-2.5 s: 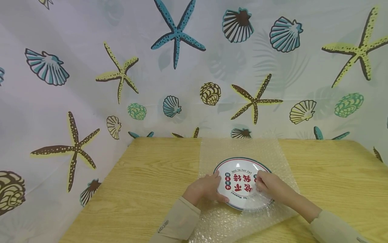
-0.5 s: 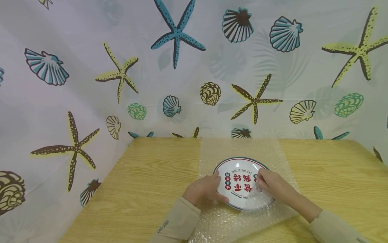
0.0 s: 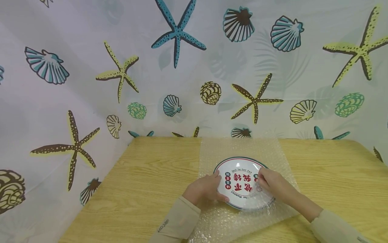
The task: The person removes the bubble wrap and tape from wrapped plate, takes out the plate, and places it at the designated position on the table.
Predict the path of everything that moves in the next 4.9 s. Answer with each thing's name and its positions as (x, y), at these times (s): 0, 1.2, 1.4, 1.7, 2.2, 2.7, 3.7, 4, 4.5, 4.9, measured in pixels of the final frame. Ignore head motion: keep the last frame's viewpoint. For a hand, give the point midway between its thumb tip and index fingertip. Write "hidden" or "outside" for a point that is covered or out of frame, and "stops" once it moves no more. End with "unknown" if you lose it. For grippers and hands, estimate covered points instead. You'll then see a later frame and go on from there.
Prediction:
right hand: (257, 176) (259, 175) (259, 173) (259, 174) (259, 174) (256, 174) (258, 179) (260, 180) (261, 182) (262, 185)

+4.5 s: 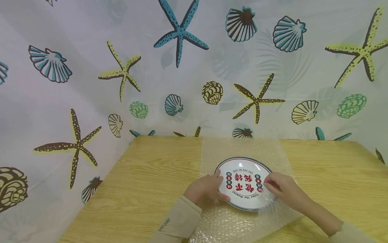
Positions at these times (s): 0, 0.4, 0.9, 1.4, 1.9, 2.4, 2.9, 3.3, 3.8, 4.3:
right hand: (262, 182) (264, 185) (266, 187) (268, 188) (269, 193) (269, 201) (274, 212) (277, 218) (284, 231) (283, 236)

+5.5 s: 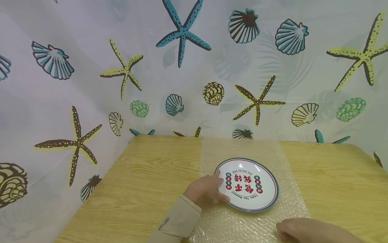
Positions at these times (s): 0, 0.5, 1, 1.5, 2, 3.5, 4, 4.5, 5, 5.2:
right hand: (282, 241) (280, 229) (276, 211) (275, 192) (275, 187) (270, 184) stops

